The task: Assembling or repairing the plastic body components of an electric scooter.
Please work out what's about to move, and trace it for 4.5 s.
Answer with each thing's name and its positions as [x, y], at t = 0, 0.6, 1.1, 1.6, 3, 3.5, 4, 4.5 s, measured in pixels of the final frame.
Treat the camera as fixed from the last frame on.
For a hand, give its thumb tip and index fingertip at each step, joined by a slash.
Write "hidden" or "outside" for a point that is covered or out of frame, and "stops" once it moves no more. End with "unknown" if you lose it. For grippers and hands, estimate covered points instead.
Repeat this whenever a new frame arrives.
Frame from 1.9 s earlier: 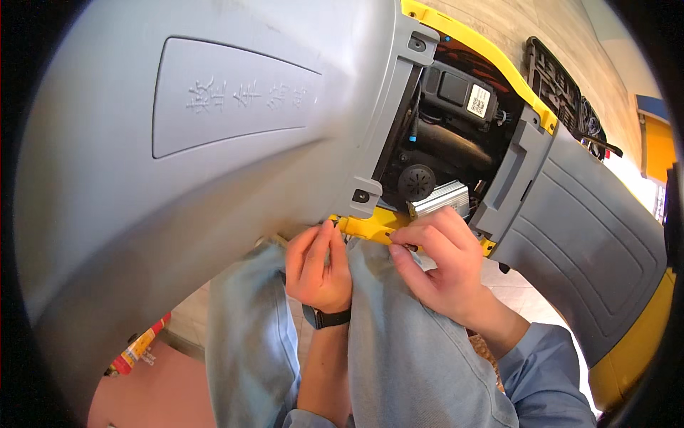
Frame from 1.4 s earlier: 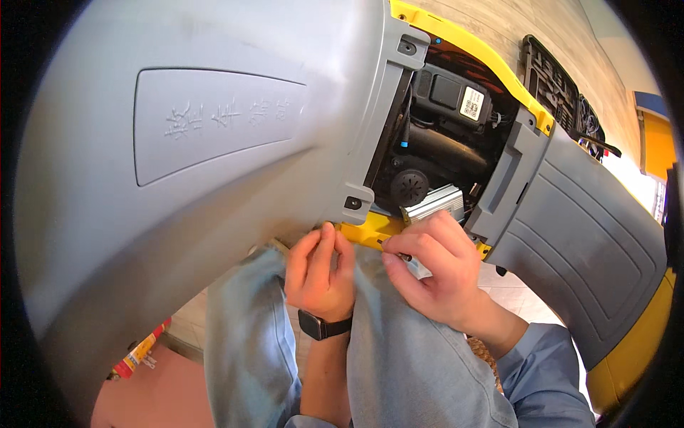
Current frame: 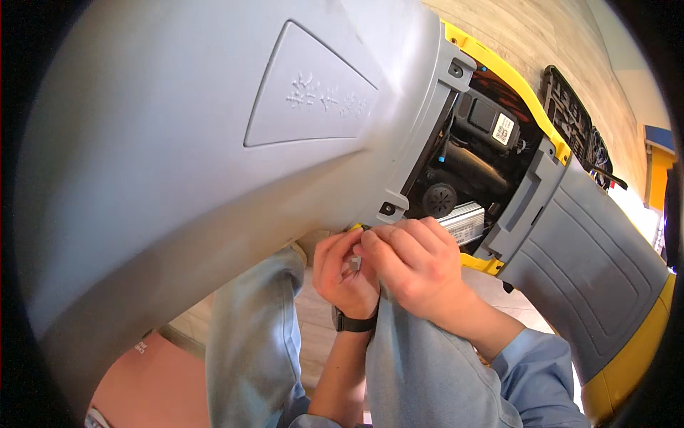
left hand: [368, 241]/[357, 232] [365, 242]/[358, 232] [363, 250]/[359, 242] [363, 242]/[342, 237] [369, 253]/[339, 276] [368, 249]/[340, 270] [362, 247]/[337, 267] [370, 252]/[343, 272]
right hand: [381, 259]/[376, 240] [380, 269]/[369, 247] [375, 257]/[379, 246] [370, 258]/[378, 245] [368, 267]/[370, 252] [367, 265]/[379, 257] [365, 262]/[377, 254] [365, 267]/[372, 254]

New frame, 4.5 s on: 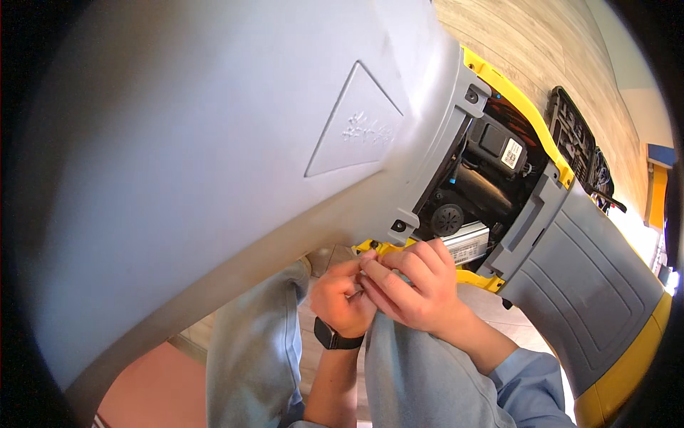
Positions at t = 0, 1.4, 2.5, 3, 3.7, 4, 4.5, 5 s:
left hand: [378, 265]/[351, 284] [366, 262]/[365, 258] [369, 259]/[342, 275] [365, 262]/[341, 275] [375, 264]/[352, 280] [367, 259]/[345, 281] stops

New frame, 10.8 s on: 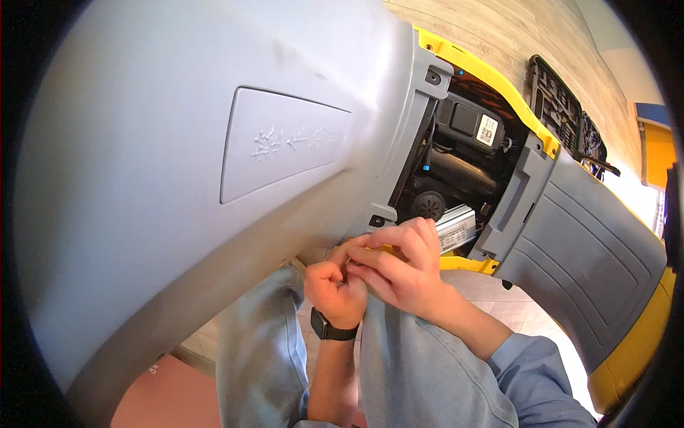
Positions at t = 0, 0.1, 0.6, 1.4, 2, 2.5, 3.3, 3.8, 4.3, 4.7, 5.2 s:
left hand: [356, 254]/[337, 272] [356, 254]/[334, 272] [357, 255]/[336, 281] [356, 255]/[335, 274] [382, 256]/[358, 232] [382, 248]/[381, 246] [369, 260]/[367, 243] [356, 250]/[343, 232] [355, 247]/[345, 235] [354, 250]/[353, 235] [380, 261]/[365, 240]
right hand: [361, 269]/[363, 251] [363, 268]/[366, 253] [365, 277]/[366, 261] [359, 267]/[370, 255] [359, 269]/[369, 256] [357, 270]/[367, 255] [362, 262]/[367, 249] [360, 267]/[364, 255] [358, 256]/[373, 256] [363, 265]/[365, 250] [364, 279]/[371, 263]

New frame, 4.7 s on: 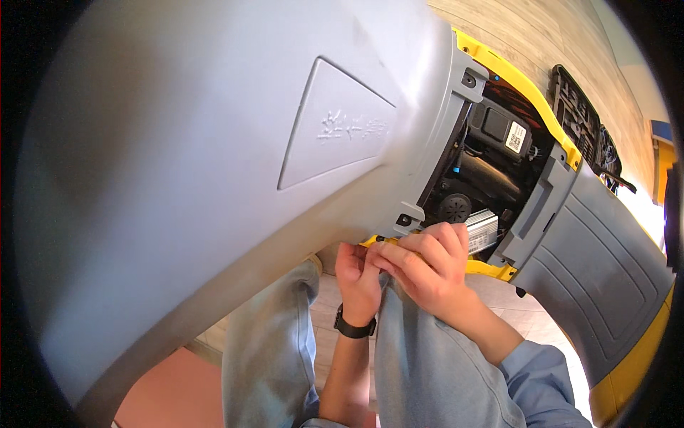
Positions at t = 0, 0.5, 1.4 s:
small metal screwdriver bit: [382, 255] [381, 258] [473, 306]
left hand: [375, 248]/[374, 233] [399, 261]/[385, 238] [420, 253]/[415, 247]
right hand: [384, 264]/[388, 249] [385, 279]/[395, 263] [458, 302]/[467, 299]

